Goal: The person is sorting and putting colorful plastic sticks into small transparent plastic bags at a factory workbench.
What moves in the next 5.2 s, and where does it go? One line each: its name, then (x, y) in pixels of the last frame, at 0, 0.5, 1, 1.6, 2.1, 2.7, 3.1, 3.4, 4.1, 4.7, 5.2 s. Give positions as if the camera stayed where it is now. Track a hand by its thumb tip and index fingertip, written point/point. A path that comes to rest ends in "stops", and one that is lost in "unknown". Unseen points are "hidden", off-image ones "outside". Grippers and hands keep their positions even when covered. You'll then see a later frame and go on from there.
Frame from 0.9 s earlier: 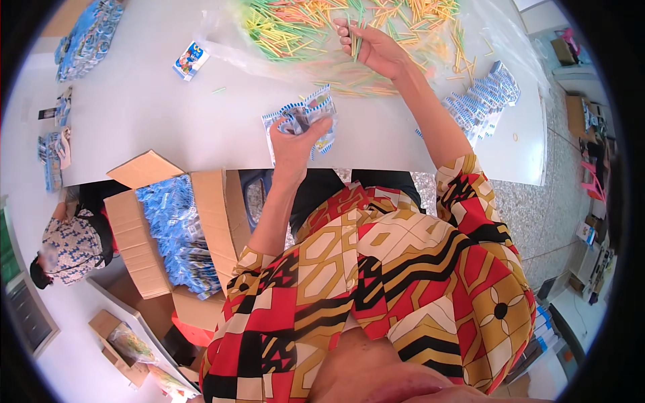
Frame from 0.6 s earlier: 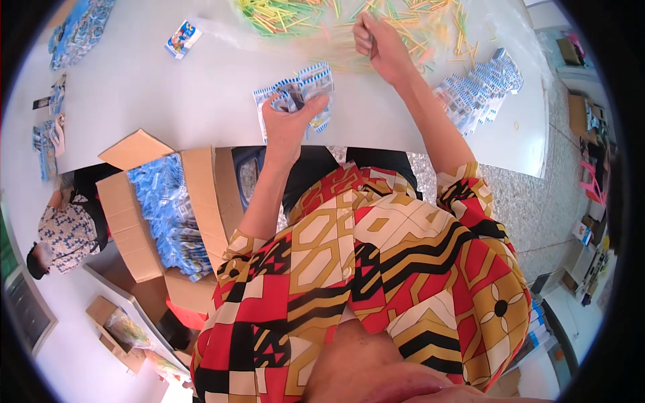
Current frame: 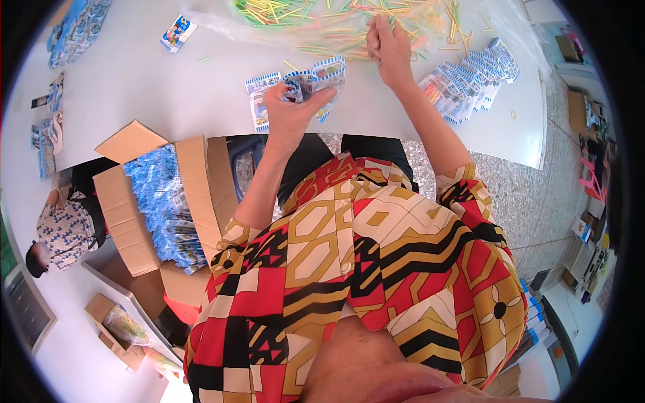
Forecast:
bunch of blue-and-white plastic bags: (298, 87) (311, 82) (314, 82) (311, 82) (301, 88) (292, 87) (294, 86) (295, 83) (297, 86) (290, 77) (304, 75)
small clear bag with blue striped edges: (330, 75) (341, 72) (346, 74) (340, 75) (329, 81) (321, 74) (323, 74) (324, 72) (329, 78) (323, 65) (378, 70)
bunch of mostly green plastic sticks: (389, 24) (356, 18) (350, 46) (349, 48) hidden hidden hidden hidden hidden hidden hidden
bunch of orange and yellow plastic sticks: hidden hidden hidden hidden hidden hidden hidden outside (329, 49) (330, 50) hidden
left hand: (329, 92)/(323, 84) (338, 90)/(330, 81) (343, 94)/(336, 81) (337, 93)/(332, 86) (327, 92)/(319, 83) (320, 90)/(313, 81) (321, 89)/(315, 82) (320, 88)/(315, 82) (328, 89)/(321, 83) (325, 80)/(320, 73) (321, 76)/(320, 67)
right hand: (379, 19)/(369, 32) outside/(344, 1) (336, 13)/(328, 36) (331, 51)/(309, 59) (334, 64)/(305, 61) (402, 9)/(398, 2) (397, 9)/(396, 3) outside (324, 65)/(320, 60) (342, 43)/(310, 31) (398, 59)/(392, 50)

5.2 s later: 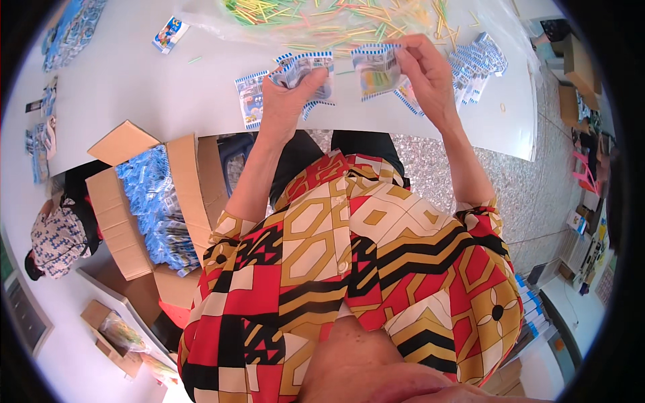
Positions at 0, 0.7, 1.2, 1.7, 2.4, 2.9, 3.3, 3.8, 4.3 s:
bunch of blue-and-white plastic bags: (302, 74) (311, 79) (294, 82) (300, 85) (286, 87) (269, 83) (245, 90) (242, 94) (251, 89)
small clear bag with blue striped edges: hidden (332, 87) (325, 89) (335, 85) (316, 86) (292, 72) (268, 66) (263, 70) (274, 66)
left hand: (320, 75)/(319, 66) (332, 82)/(331, 74) (325, 90)/(323, 78) (330, 96)/(325, 85) (320, 90)/(310, 85) (299, 84)/(289, 84) (274, 80)/(265, 82) (272, 85)/(260, 83) (278, 83)/(266, 80)
right hand: (399, 60)/(393, 51) (360, 75)/(360, 64) (342, 70)/(345, 72) (338, 76)/(337, 72) (329, 72)/(324, 60) (289, 62)/(287, 57) outside outside outside

